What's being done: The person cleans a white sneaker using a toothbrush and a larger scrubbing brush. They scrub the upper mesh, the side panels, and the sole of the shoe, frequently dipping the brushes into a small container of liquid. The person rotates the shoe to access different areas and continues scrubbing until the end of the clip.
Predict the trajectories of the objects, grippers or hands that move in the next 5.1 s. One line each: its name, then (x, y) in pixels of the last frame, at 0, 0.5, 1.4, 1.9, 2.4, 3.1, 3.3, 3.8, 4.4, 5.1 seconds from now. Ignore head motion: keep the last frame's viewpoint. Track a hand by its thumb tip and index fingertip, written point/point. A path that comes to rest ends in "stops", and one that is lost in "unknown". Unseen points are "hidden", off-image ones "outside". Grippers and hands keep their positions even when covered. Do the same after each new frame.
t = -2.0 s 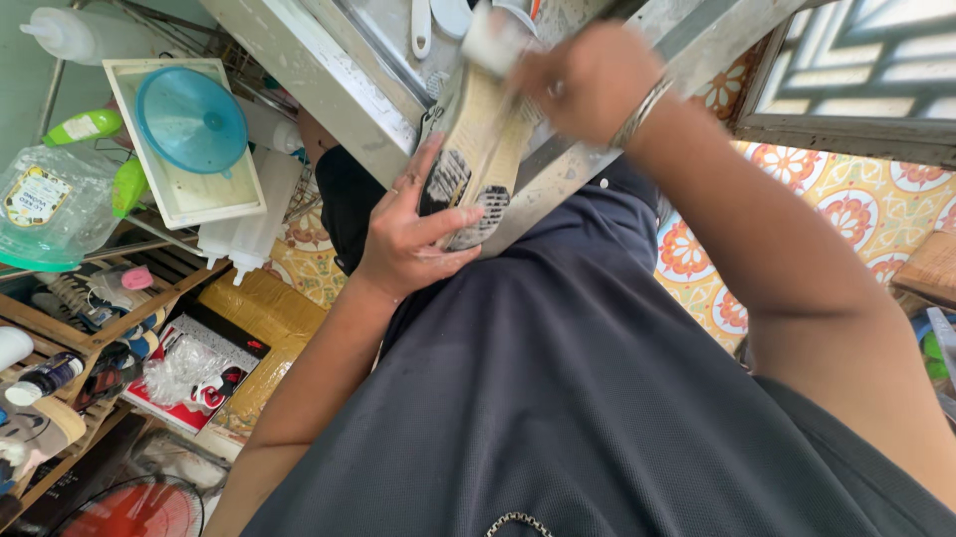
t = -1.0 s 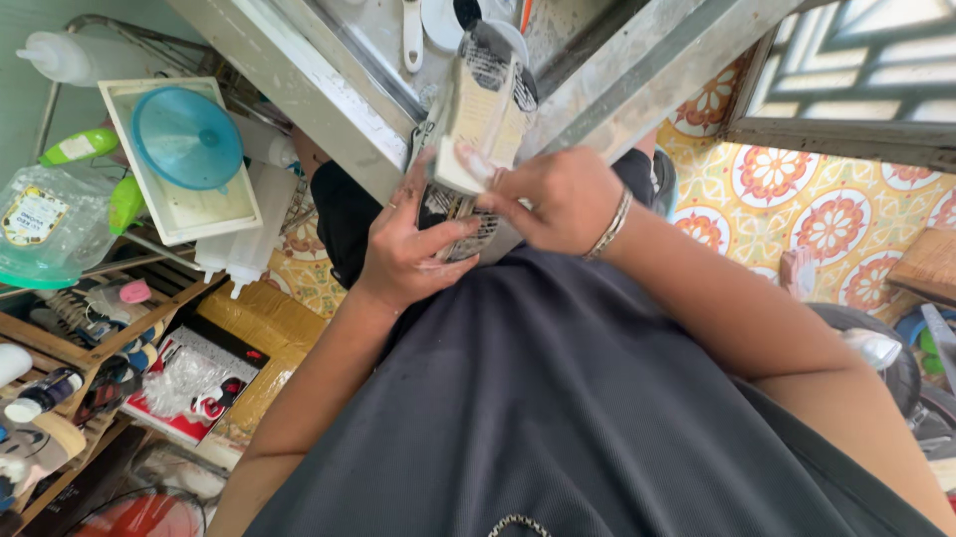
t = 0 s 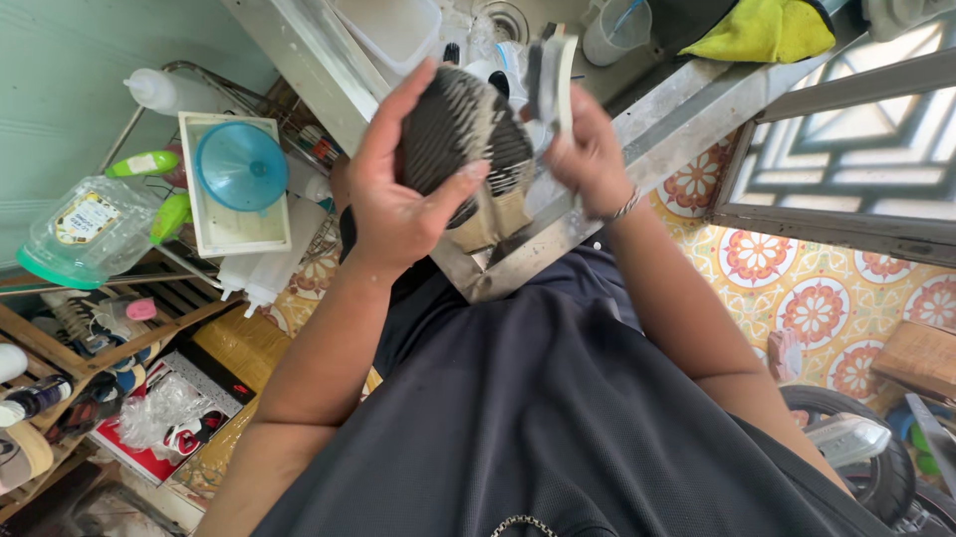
white sneaker: (466, 157) (426, 146) (493, 111) (505, 123) (502, 129) (489, 126) (505, 129) (478, 123) (489, 138) (498, 148)
white scrubbing brush: (556, 82) (567, 71) (595, 44) (564, 55) (552, 68) (514, 160) (562, 73) (532, 113) (520, 102) (542, 91)
left hand: (478, 168)/(416, 74) (436, 162)/(374, 86) (534, 137)/(502, 48) (547, 146)/(511, 50) (543, 160)/(503, 61) (546, 175)/(497, 75) (537, 166)/(493, 69) (511, 159)/(476, 58) (431, 45)/(482, 53) (504, 53)/(515, 45)
right hand: (549, 146)/(544, 91) (514, 136)/(518, 126) (600, 114)/(606, 56) (574, 105)/(595, 101) (566, 117)/(584, 109) (550, 164)/(553, 127) (550, 132)/(569, 115) (537, 142)/(549, 132) (533, 145)/(547, 137) (546, 141)/(568, 148)

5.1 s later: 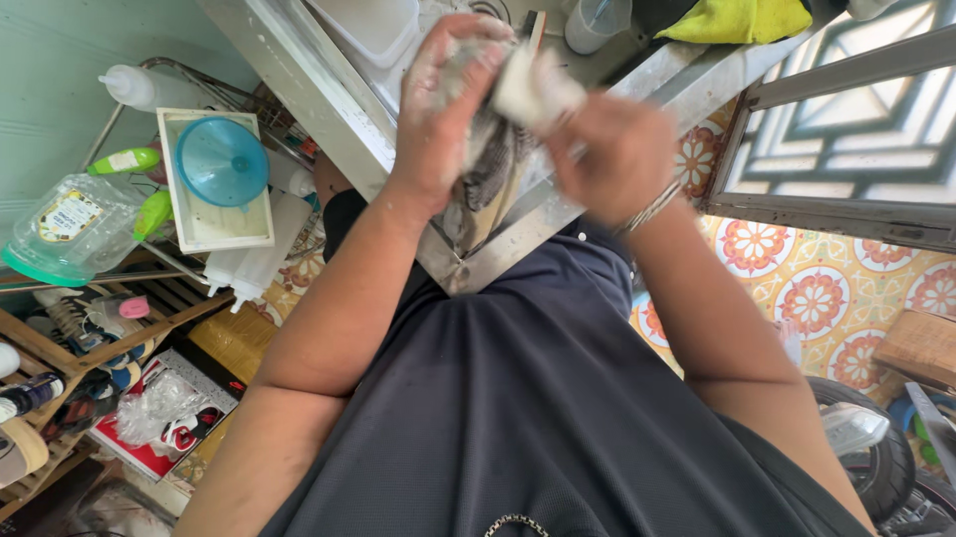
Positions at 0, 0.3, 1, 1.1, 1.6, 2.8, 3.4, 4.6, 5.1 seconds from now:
white sneaker: (482, 149) (492, 143) (509, 114) (508, 123) (511, 134) (510, 121) (505, 138) (494, 143) (487, 118)
white scrubbing brush: (530, 90) (537, 91) (509, 168) (524, 197) (544, 126) (558, 121) (556, 103) (543, 106) (531, 172)
left hand: (488, 51)/(500, 43) (489, 56)/(503, 33) (494, 56)/(500, 43) (496, 59)/(495, 42) (507, 73)/(494, 54) (518, 110)/(504, 44) (516, 150)/(508, 88) (502, 154)/(492, 93) (490, 121)/(465, 60)
right hand: (535, 142)/(557, 148) (542, 143)/(562, 148) (524, 201)/(524, 168) (520, 215)/(520, 175) (538, 189)/(545, 188) (547, 163)/(544, 154) (556, 161)/(564, 171) (544, 171)/(555, 182) (529, 203)/(535, 184)

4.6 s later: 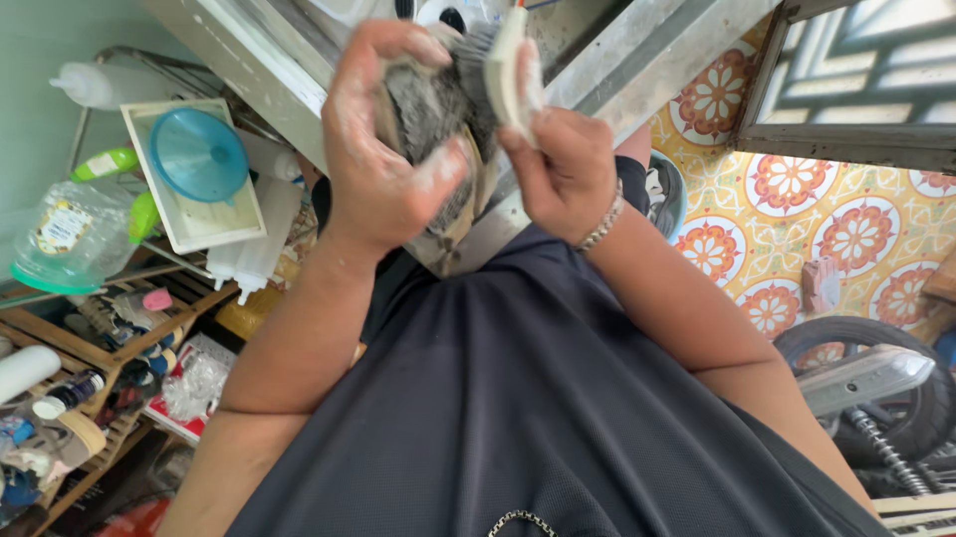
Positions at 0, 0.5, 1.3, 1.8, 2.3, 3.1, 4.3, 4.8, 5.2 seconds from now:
white sneaker: (436, 131) (424, 102) (451, 95) (455, 103) (449, 112) (447, 124) (365, 72) (339, 92) (431, 109)
white scrubbing brush: (505, 72) (501, 148) (506, 171) (508, 147) (488, 69) (488, 69) hidden (479, 30) (495, 107)
left hand: (449, 142)/(423, 74) (429, 106)/(387, 37) (441, 47)/(399, 8) (438, 51)/(387, 12) (438, 52)/(414, 24) (431, 53)/(419, 33) (403, 181)/(289, 101) (389, 202)/(284, 133) (442, 214)/(398, 123)
right hand: (515, 147)/(529, 158) (502, 184)/(507, 162) (507, 191)/(512, 149) (505, 178)/(511, 162) (505, 150)/(510, 148) (499, 140)/(510, 150) (486, 87)/(500, 78) (511, 55)/(521, 47) (513, 148)/(515, 133)

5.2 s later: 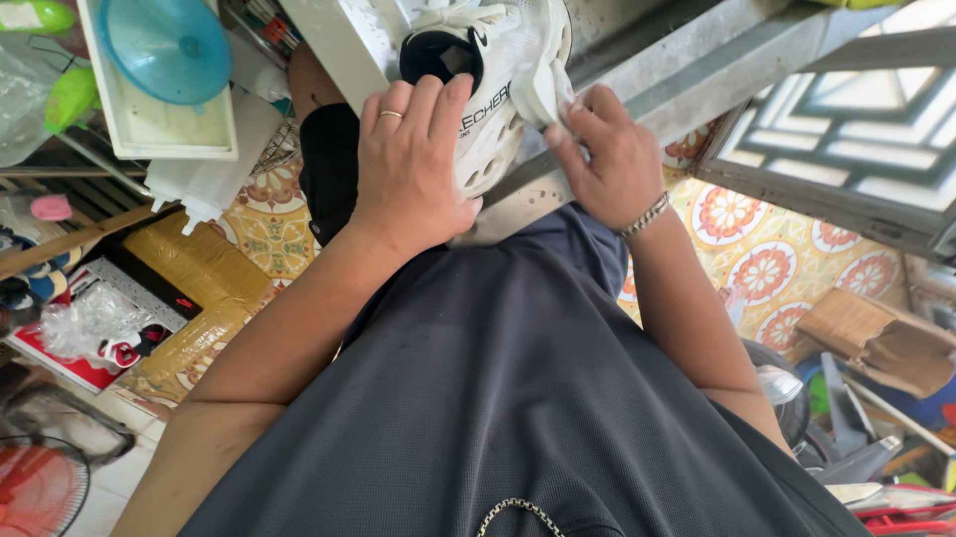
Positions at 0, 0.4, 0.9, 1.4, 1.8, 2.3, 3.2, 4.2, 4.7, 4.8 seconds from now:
white sneaker: (496, 75) (501, 93) (512, 94) (520, 94) (519, 97) (517, 82) (512, 74) (509, 77) stops
white scrubbing brush: (548, 90) (561, 97) (559, 106) (525, 159) (582, 112) (525, 179) (558, 152) (547, 166) (522, 176) (556, 118)
left hand: (473, 187)/(462, 80) (483, 190)/(484, 103) (482, 192)/(483, 105) (484, 192)/(486, 110) (491, 194)/(498, 114) (500, 190)/(499, 98) (514, 186)/(510, 97) (512, 181)/(516, 98) (511, 178)/(476, 75) (506, 185)/(476, 79)
right hand: (555, 135)/(561, 121) (555, 151)/(560, 156) (571, 135)/(580, 143) (560, 179)/(570, 177) (581, 147)/(600, 156) (551, 201)/(559, 197) (567, 184)/(586, 183) (558, 198)/(558, 176) (547, 197)/(550, 184) (557, 162)/(570, 163)

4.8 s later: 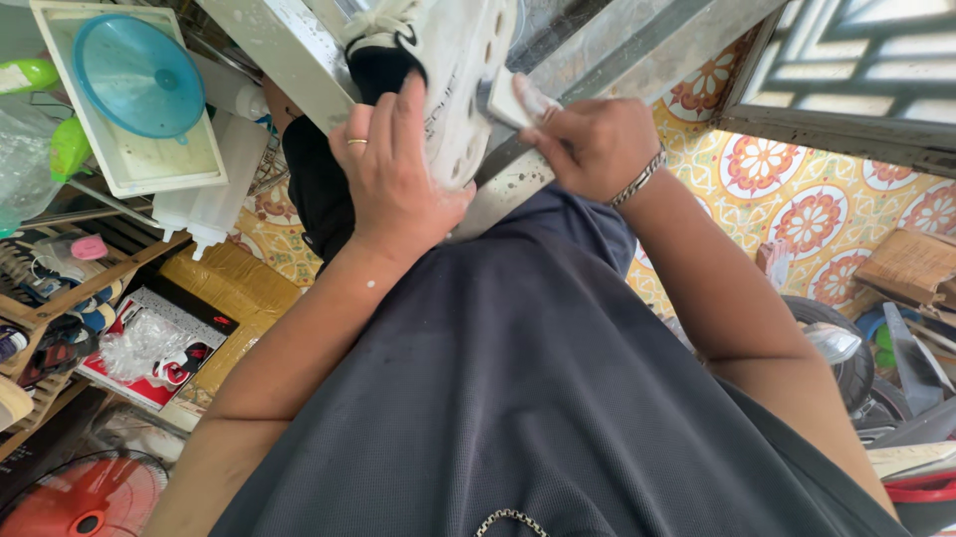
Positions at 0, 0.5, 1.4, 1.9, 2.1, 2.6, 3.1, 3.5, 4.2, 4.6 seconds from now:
white sneaker: (445, 72) (454, 67) (446, 78) (438, 74) (446, 73) (448, 70) (443, 66) (436, 62) (418, 64) (404, 79)
white scrubbing brush: (512, 101) (495, 144) (508, 100) (522, 102) (514, 99) (529, 95) (489, 138) (498, 109) hidden hidden
left hand: (472, 179)/(413, 75) (471, 186)/(427, 65) (480, 198)/(446, 90) (469, 168)/(444, 97) (482, 173)/(462, 104) (493, 172)/(482, 113) (477, 167)/(475, 109) (485, 174)/(470, 110) (414, 189)/(375, 116) (418, 190)/(372, 129)
right hand: (520, 147)/(535, 146) (519, 169)/(517, 154) (514, 154)/(522, 147) (529, 141)/(539, 100) (523, 135)/(537, 104) (539, 134)/(558, 116) (512, 159)/(530, 135) (513, 149)/(526, 130) (500, 19)/(511, 12) (498, 16)/(504, 12)

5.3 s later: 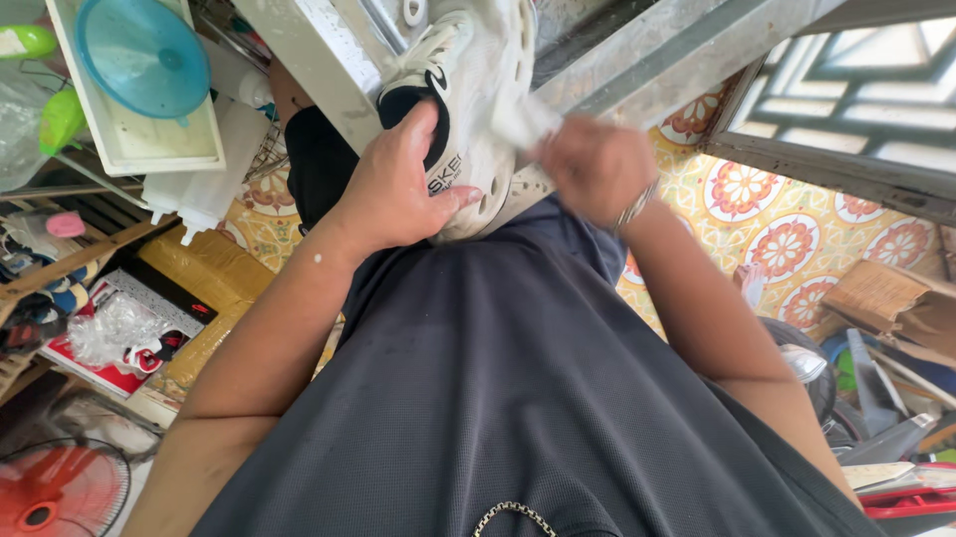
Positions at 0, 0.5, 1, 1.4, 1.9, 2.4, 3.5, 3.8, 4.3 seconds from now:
white sneaker: (471, 112) (470, 114) (459, 129) (471, 124) (464, 141) (465, 143) (415, 93) (403, 73) (447, 113)
white scrubbing brush: (520, 116) (490, 138) (523, 81) (493, 148) (548, 97) (569, 86) hidden hidden (583, 5)
left hand: (477, 190)/(447, 119) (461, 199)/(451, 114) (443, 228)/(444, 148) (448, 226)/(451, 143) (427, 225)/(437, 145) (420, 227)/(435, 155) (386, 157)/(323, 95) (378, 148)/(311, 77) (438, 173)/(397, 143)
right hand: (535, 142)/(546, 137) (534, 142)/(547, 145) (533, 142)/(549, 146) (546, 156)/(545, 153) (567, 145)/(583, 144) (572, 144)/(590, 137) (493, 48)/(494, 37) (505, 40)/(513, 34) (595, 67)/(597, 34)

